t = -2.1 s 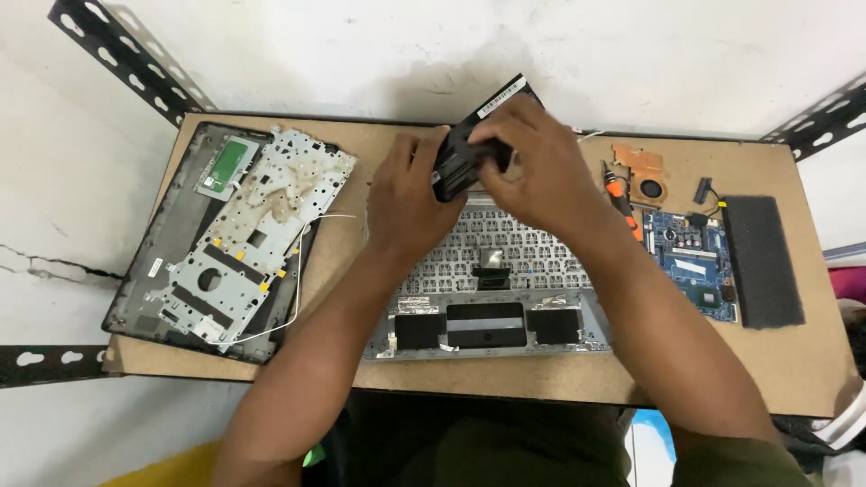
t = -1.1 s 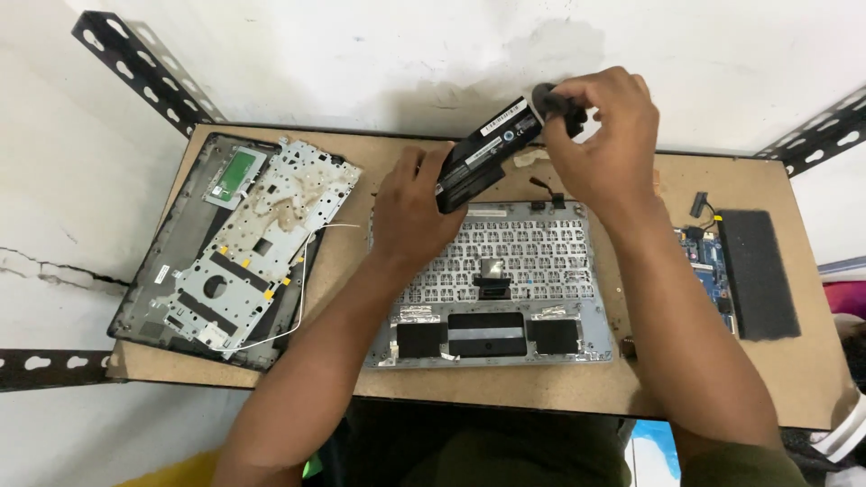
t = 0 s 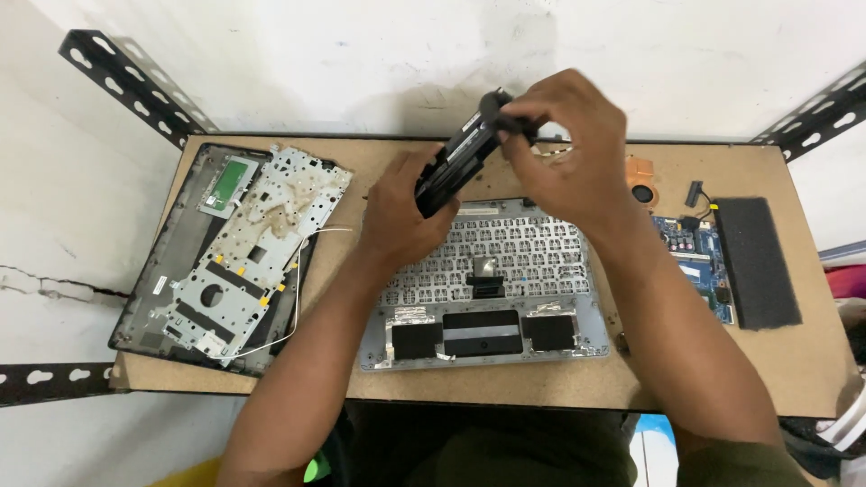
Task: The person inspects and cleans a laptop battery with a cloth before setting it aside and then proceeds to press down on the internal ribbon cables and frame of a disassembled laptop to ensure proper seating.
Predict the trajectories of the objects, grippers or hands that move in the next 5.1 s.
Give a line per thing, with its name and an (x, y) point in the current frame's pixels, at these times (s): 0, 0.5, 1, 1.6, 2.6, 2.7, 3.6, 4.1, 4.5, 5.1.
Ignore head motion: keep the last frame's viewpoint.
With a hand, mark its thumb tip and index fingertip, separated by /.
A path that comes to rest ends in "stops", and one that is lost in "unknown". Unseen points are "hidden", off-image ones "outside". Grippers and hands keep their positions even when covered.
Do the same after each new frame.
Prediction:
black laptop battery: (461, 156) (459, 141) (450, 137) (449, 138) (444, 137) (446, 137) (441, 165) (452, 176) (446, 188) (427, 171)
dark grey cleaning cloth: (506, 118) (496, 131) (504, 142) (475, 163) (467, 167) (472, 166) (431, 225) (427, 226) (449, 177) (455, 178)
left hand: (457, 195)/(444, 146) (453, 184)/(432, 140) (448, 181)/(426, 134) (449, 185)/(415, 138) (471, 184)/(430, 144) (472, 185)/(436, 146) (423, 150)/(453, 163) (434, 158)/(462, 173) (425, 160)/(461, 189) (404, 143)/(445, 176)
right hand: (500, 131)/(503, 113) (507, 141)/(500, 126) (513, 152)/(497, 138) (471, 166)/(456, 148) (462, 170)/(465, 167) (464, 165)/(470, 161) (436, 238)/(434, 225) (442, 239)/(437, 221) (454, 194)/(461, 179) (453, 190)/(461, 180)

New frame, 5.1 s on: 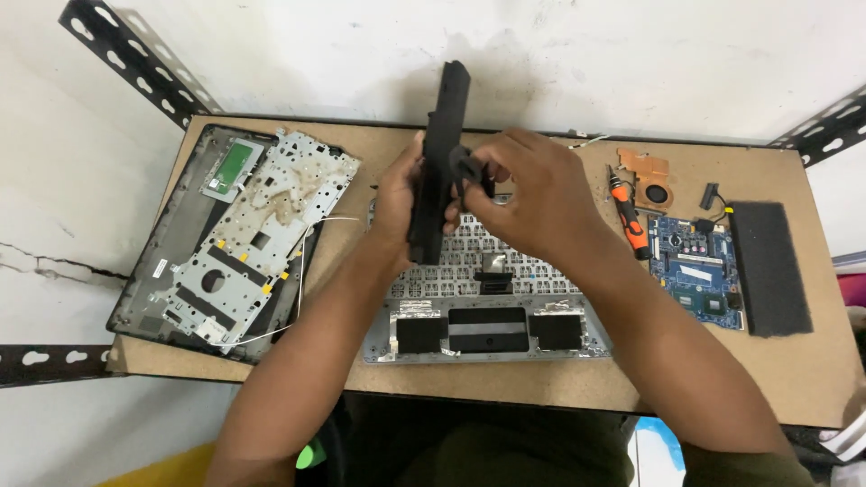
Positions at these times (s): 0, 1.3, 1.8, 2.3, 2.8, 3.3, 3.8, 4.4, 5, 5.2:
black laptop battery: (440, 162) (404, 160) (409, 163) (435, 177) (444, 179) stops
dark grey cleaning cloth: (471, 170) (478, 196) (471, 189) (472, 182) (474, 165) (480, 170) (479, 172) (495, 160) (490, 212) (504, 165)
left hand: (417, 132)/(458, 168) (384, 118)/(396, 145) (394, 125)/(409, 137) (422, 142)/(429, 128) (429, 141)/(428, 124) (436, 146)/(444, 143) (437, 149)/(449, 136) (432, 148)/(457, 145) (434, 150)/(439, 129) (450, 155)/(458, 132)
right hand: (468, 183)/(477, 172) (476, 204)/(485, 197) (463, 196)/(474, 190) (464, 196)/(478, 189) (466, 177)/(487, 171) (476, 182)/(494, 176) (474, 185)/(492, 180) (496, 167)/(510, 165) (482, 220)/(486, 208) (493, 169)/(506, 161)

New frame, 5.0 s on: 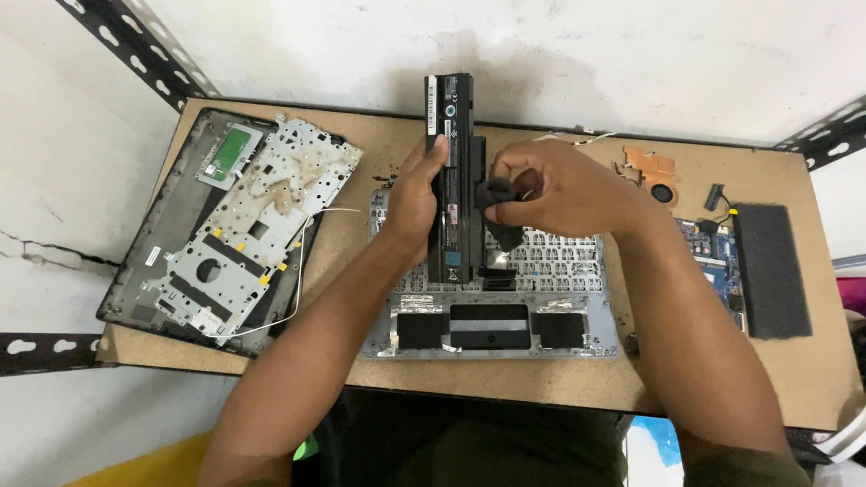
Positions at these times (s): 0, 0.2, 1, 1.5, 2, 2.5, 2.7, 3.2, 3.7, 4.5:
black laptop battery: (453, 179) (454, 179) (461, 182) (459, 191) (458, 193) (466, 206) (471, 208) (478, 211) (476, 211) (478, 219)
dark grey cleaning cloth: (499, 208) (515, 160) (500, 155) (506, 159) (514, 149) (535, 129) (542, 138) (577, 109) (570, 111) (533, 109)
left hand: (443, 143)/(448, 121) (461, 148)/(469, 124) (450, 150)/(465, 143) (460, 147)/(473, 147) (470, 147)/(477, 150) (495, 177)/(493, 171) (490, 166)/(501, 166) (509, 192)/(507, 169) (508, 199)/(509, 160) (501, 207)/(513, 188)
right hand: (491, 217)/(495, 204) (504, 164)/(517, 156) (489, 157)/(511, 143) (493, 163)/(507, 153) (507, 142)/(526, 144) (523, 121)/(550, 126) (528, 128)/(553, 131) (567, 94)/(590, 101) (561, 100)/(581, 105) (531, 116)/(523, 116)

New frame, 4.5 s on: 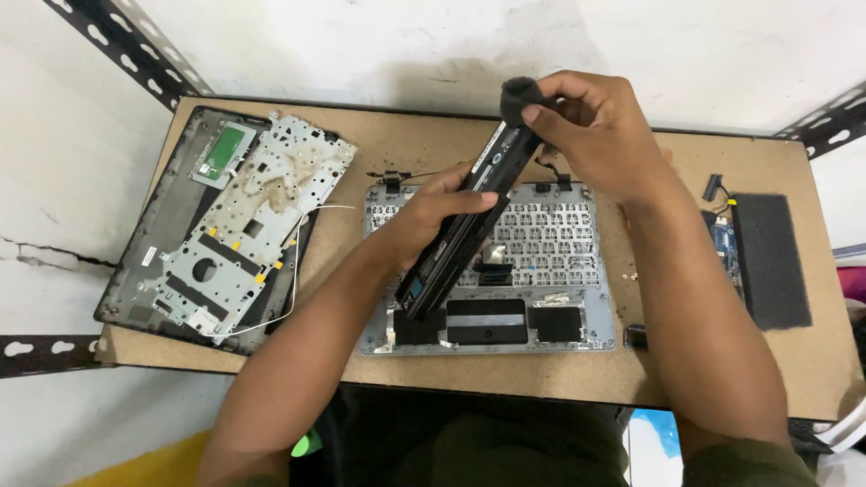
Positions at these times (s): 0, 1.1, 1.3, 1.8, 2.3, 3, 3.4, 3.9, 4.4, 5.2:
black laptop battery: (471, 215) (440, 199) (433, 192) (420, 170) (403, 142) (409, 136) (445, 126) (416, 123) (371, 106) (365, 102)
dark grey cleaning cloth: (524, 103) (499, 125) (484, 128) (487, 165) (523, 145) (496, 155) (528, 136) (507, 137) (513, 143) (447, 168)
left hand: (493, 203)/(506, 184) (456, 149)/(487, 163) (436, 131)/(482, 145) (412, 118)/(419, 133) (380, 120)/(371, 121) (384, 115)/(384, 123) (382, 117)/(365, 107) (370, 104)/(366, 120) (319, 106)/(317, 125) (309, 103)/(316, 121)
right hand: (523, 110)/(515, 110) (492, 132)/(500, 140) (480, 138)/(488, 140) (490, 183)/(493, 179) (521, 161)/(483, 144) (461, 185)/(472, 126) (505, 166)/(495, 115) (464, 167)/(474, 103) (517, 162)/(486, 139) (455, 172)/(449, 167)

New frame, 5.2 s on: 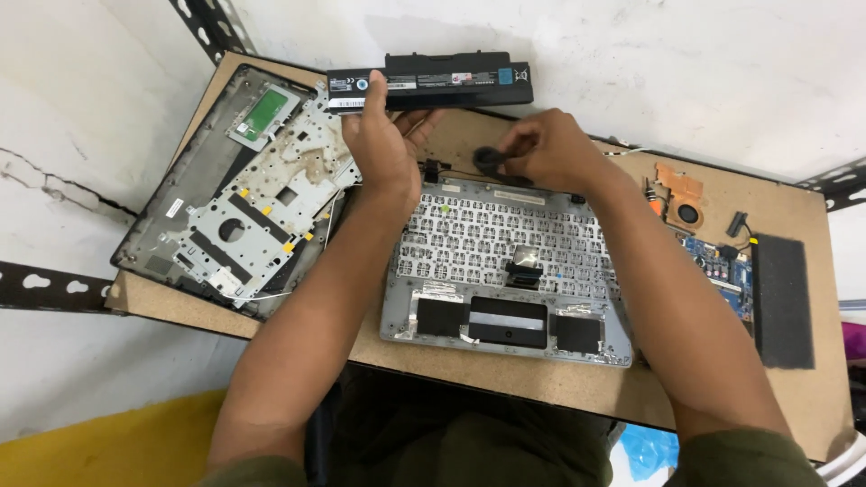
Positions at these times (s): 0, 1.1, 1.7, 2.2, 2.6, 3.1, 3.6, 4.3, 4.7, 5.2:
black laptop battery: (432, 84) (451, 78) (444, 80) (440, 81) stops
dark grey cleaning cloth: (495, 164) (450, 153) (487, 128) (472, 133) (515, 137) (538, 135) (463, 134) (557, 106) (503, 151) (497, 153)
left hand: (379, 75)/(376, 95) (389, 77)/(411, 86) (388, 80)/(398, 78) (382, 78)/(406, 83) stops
right hand: (502, 169)/(497, 163) (437, 142)/(438, 137) (486, 121)/(492, 107) (474, 129)/(481, 119) (518, 127)/(542, 123) (544, 125)/(551, 122) (465, 115)/(476, 114) (570, 94)/(576, 92) (507, 158)/(505, 152) (507, 163)/(510, 155)

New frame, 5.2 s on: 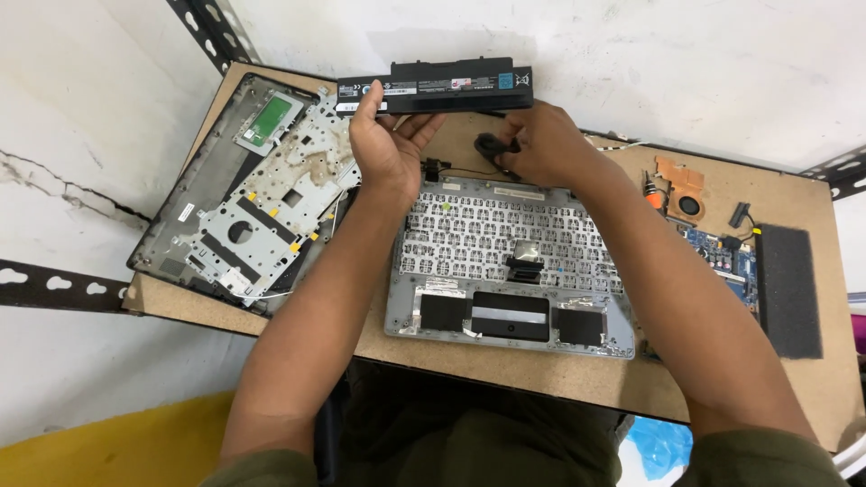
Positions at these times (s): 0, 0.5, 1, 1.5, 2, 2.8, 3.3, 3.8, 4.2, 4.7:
dark grey cleaning cloth: (494, 150) (513, 143) (532, 152) (453, 133) (460, 131) (464, 127) (485, 123) (468, 131) (524, 137) (468, 129)
right hand: (503, 159)/(506, 151) (527, 152)/(523, 138) (558, 155)/(541, 150) (441, 122)/(446, 121) (463, 126)/(473, 131) (464, 109)/(472, 115) (481, 106)/(484, 87) (466, 100)/(471, 95) (518, 123)/(542, 112) (460, 104)/(470, 98)

